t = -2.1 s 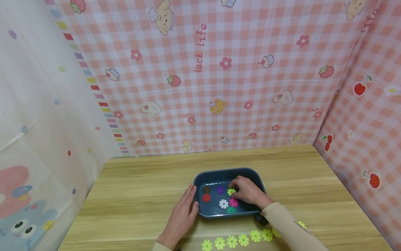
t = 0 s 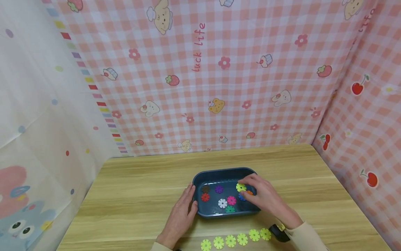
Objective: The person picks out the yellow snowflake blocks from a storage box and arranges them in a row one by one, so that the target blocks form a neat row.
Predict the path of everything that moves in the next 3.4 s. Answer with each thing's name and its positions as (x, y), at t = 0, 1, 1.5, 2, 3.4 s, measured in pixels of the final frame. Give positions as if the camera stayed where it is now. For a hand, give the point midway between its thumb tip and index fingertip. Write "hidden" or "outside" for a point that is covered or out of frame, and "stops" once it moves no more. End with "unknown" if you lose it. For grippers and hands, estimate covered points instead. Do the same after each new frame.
yellow snowflake block: (241, 188) (260, 195) (270, 200) (279, 204) (308, 219)
right hand: (237, 186) (255, 192) (264, 197) (273, 201) (300, 216)

